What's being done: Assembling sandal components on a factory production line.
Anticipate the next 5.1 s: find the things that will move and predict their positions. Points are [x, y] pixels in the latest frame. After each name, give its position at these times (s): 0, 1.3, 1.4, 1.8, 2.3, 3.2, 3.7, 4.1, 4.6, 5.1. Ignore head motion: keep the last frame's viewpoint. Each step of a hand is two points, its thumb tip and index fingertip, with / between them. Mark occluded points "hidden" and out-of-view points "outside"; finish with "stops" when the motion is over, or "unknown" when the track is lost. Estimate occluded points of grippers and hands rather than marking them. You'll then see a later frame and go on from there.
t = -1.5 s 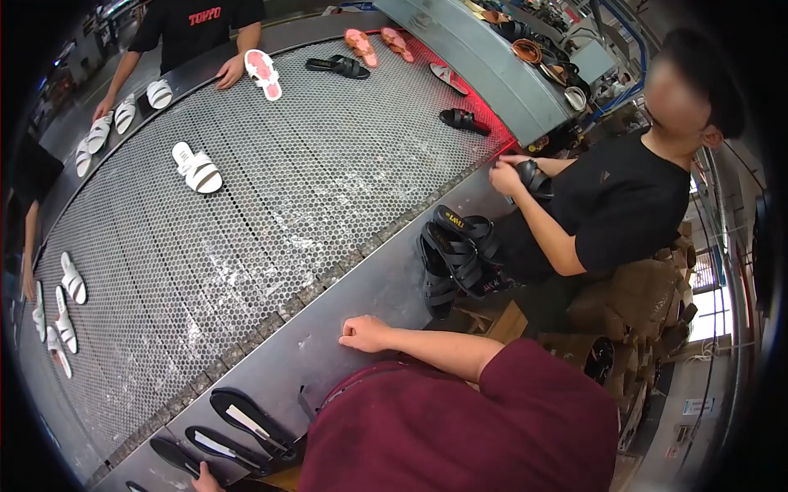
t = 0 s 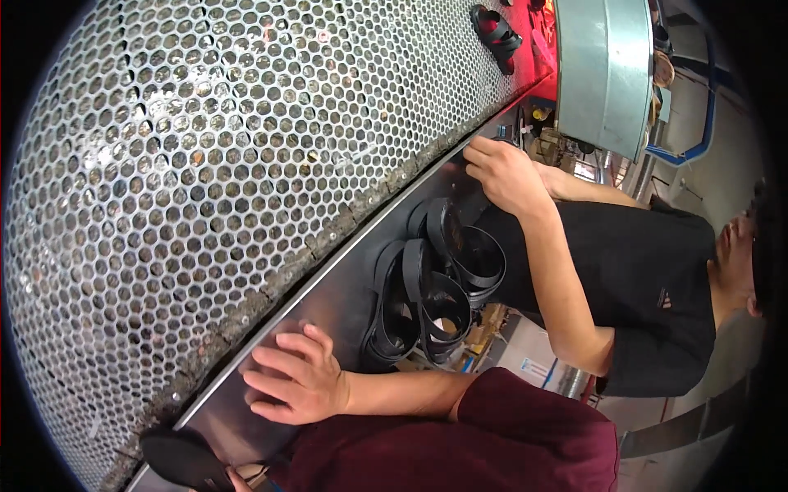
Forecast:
black sandal sole with grid heel: [191, 462] [309, 403] [364, 404] [426, 391] [439, 369] [478, 310] [488, 284] [504, 250] [531, 209] [540, 178]
thin metal shank strip: hidden hidden [350, 426] [420, 403] [434, 377] [475, 315] [487, 288] [504, 251] [530, 211] [540, 179]
left hand: [222, 462]/[198, 479] [304, 441]/[287, 431] [343, 438]/[351, 422] [409, 413]/[423, 394] [429, 381]/[419, 377] [478, 315]/[465, 314] [477, 234]/[469, 225] [486, 221]/[478, 217] [509, 196]/[504, 190] [524, 158]/[519, 157]
right hand: [260, 401]/[252, 373] [386, 408]/[378, 387] [408, 404]/[385, 387] [436, 383]/[430, 377] [458, 362]/[447, 358] [479, 323]/[472, 319] [487, 290]/[483, 289] [505, 253]/[500, 253] [530, 214]/[527, 213] [541, 181]/[538, 180]

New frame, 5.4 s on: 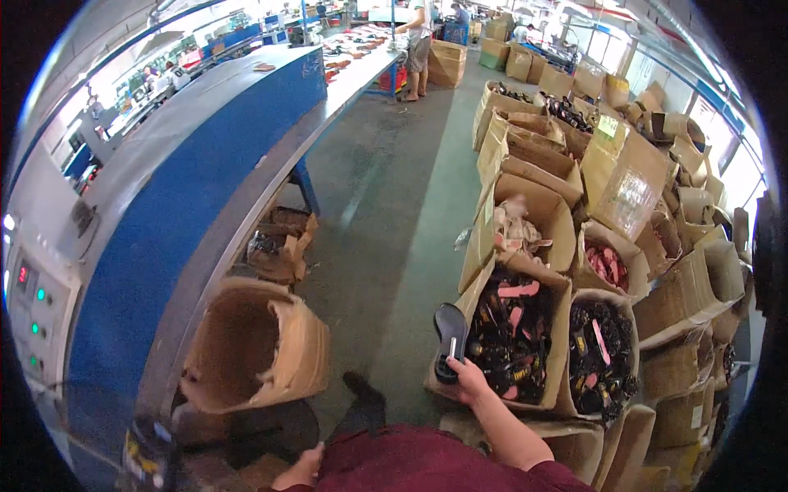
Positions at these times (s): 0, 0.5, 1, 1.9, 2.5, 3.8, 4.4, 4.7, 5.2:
black sandal sole with grid heel: [451, 342] [458, 294] [458, 198] [462, 142] [467, 120] hidden [513, 56] [509, 58] [504, 60]
thin metal shank strip: [452, 348] [457, 258] [458, 201] hidden hidden hidden [513, 57] [506, 51] [497, 42]
left hand: [320, 440]/[312, 446] [325, 277]/[323, 285] [343, 212]/[338, 226] [384, 122]/[375, 129] [410, 93]/[405, 97] [456, 65]/[453, 68] [475, 61]/[472, 64] [469, 58]/[467, 60] [471, 51]/[468, 53]
right hand: [449, 361]/[446, 359] [456, 299]/[453, 302] [456, 204]/[454, 209] [459, 141]/[463, 148] [463, 118]/[467, 123] [488, 78]/[489, 81] [509, 57]/[510, 60] [504, 71]/[506, 74] [503, 59]/[504, 61]

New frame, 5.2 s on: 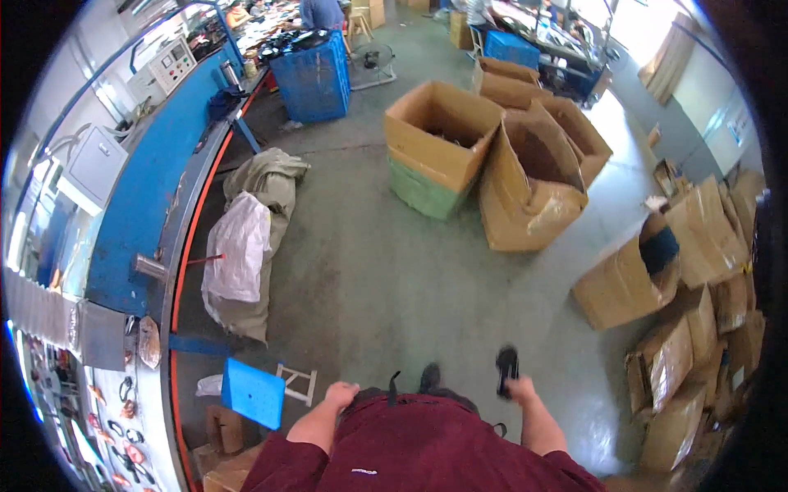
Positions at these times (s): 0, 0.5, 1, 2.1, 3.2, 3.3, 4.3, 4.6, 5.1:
black sandal sole with grid heel: [507, 370] [416, 139] [353, 61] [306, 22] [285, 28] stops
thin metal shank strip: [492, 303] [431, 152] [364, 72] [311, 26] hidden hidden hidden hidden [272, 40]
left hand: [357, 386]/[349, 391] [309, 297]/[308, 310] [298, 214]/[295, 228] [292, 137]/[287, 144] [284, 108]/[282, 111] [283, 108]/[281, 111] [286, 105]/[285, 110] [288, 107]/[287, 112] [304, 121]/[308, 126]
right hand: [504, 384]/[509, 385] [431, 160]/[430, 161] [363, 75]/[363, 78] [311, 26]/[310, 29] [289, 30]/[289, 32] [289, 30]/[289, 31] [291, 32]/[297, 33] [292, 32]/[297, 33] [273, 41]/[275, 43]

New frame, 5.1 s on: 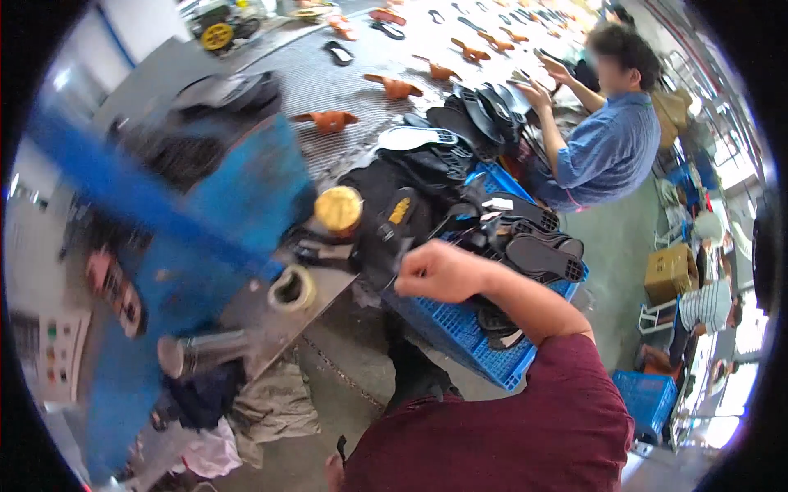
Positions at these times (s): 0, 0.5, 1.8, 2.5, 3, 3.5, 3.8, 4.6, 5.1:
thin metal shank strip: [403, 253] hidden hidden hidden hidden outside hidden hidden hidden
left hand: [338, 457]/[338, 462] outside outside outside outside outside outside outside unknown
right hand: [394, 290]/[398, 289] [400, 430]/[404, 416] [379, 488]/[390, 482] outside outside outside outside unknown

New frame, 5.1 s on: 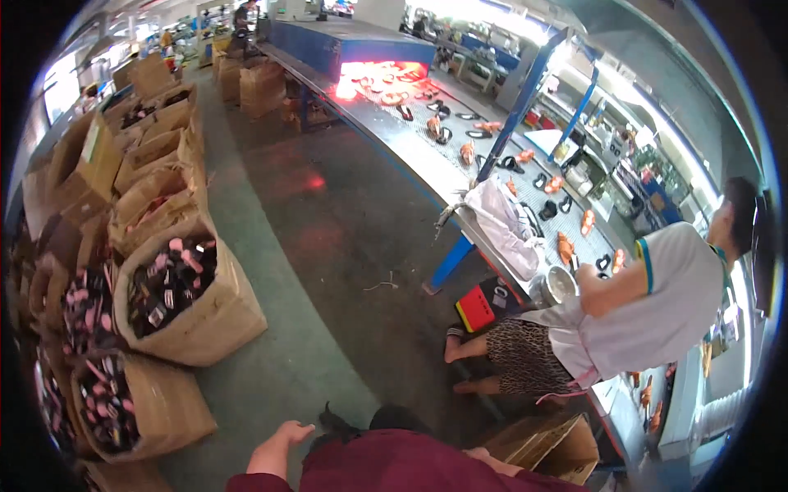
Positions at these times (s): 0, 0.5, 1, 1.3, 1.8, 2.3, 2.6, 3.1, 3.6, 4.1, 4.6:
left hand: [320, 431]/[311, 437] [296, 328]/[284, 341] [271, 223]/[267, 239] [257, 202]/[252, 218] [259, 147]/[254, 160] [236, 134]/[231, 145] [232, 108]/[229, 117] [226, 97]/[224, 103] [215, 87]/[212, 93] [208, 85]/[205, 89] [196, 83]/[194, 87]
right hand: [460, 457]/[463, 459] [408, 312]/[412, 321] [374, 225]/[380, 232] [349, 217]/[352, 221] [301, 94]/[304, 96] [318, 121]/[321, 125] [279, 96]/[280, 98] [263, 93]/[267, 95] [247, 75]/[247, 76] [234, 81]/[237, 82] [226, 79]/[226, 80]

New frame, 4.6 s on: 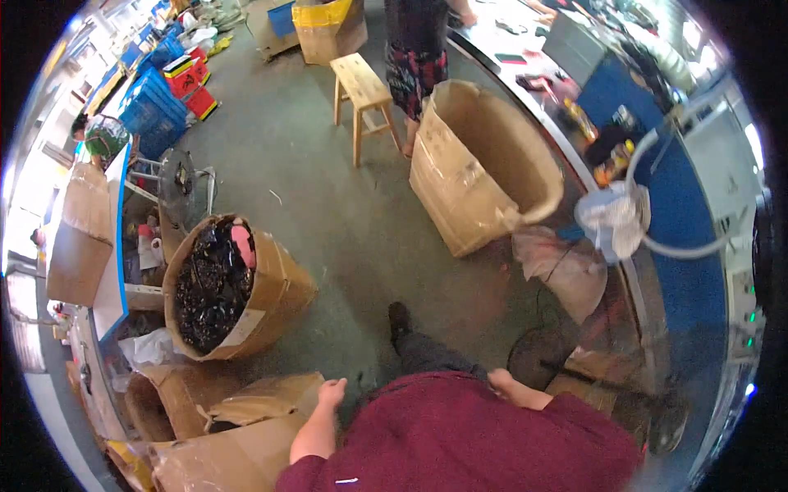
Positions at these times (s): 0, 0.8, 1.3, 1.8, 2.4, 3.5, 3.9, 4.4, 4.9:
white buckled sandal upper with pink underside: hidden hidden hidden hidden outside outside outside [449, 7] [461, 6]
black sandal sole with white strip: hidden outside outside outside outside outside outside outside [444, 1]
left hand: [350, 375]/[344, 379] [285, 202]/[282, 209] [264, 136]/[261, 145] [278, 71]/[276, 76] [357, 4]/[356, 6] outside outside outside outside
right hand: [485, 374]/[486, 381] [415, 256]/[422, 265] [356, 118]/[363, 127] [345, 102]/[346, 111] [365, 46]/[369, 52] outside [438, 8]/[439, 10] [444, 15]/[443, 20] [452, 15]/[456, 18]

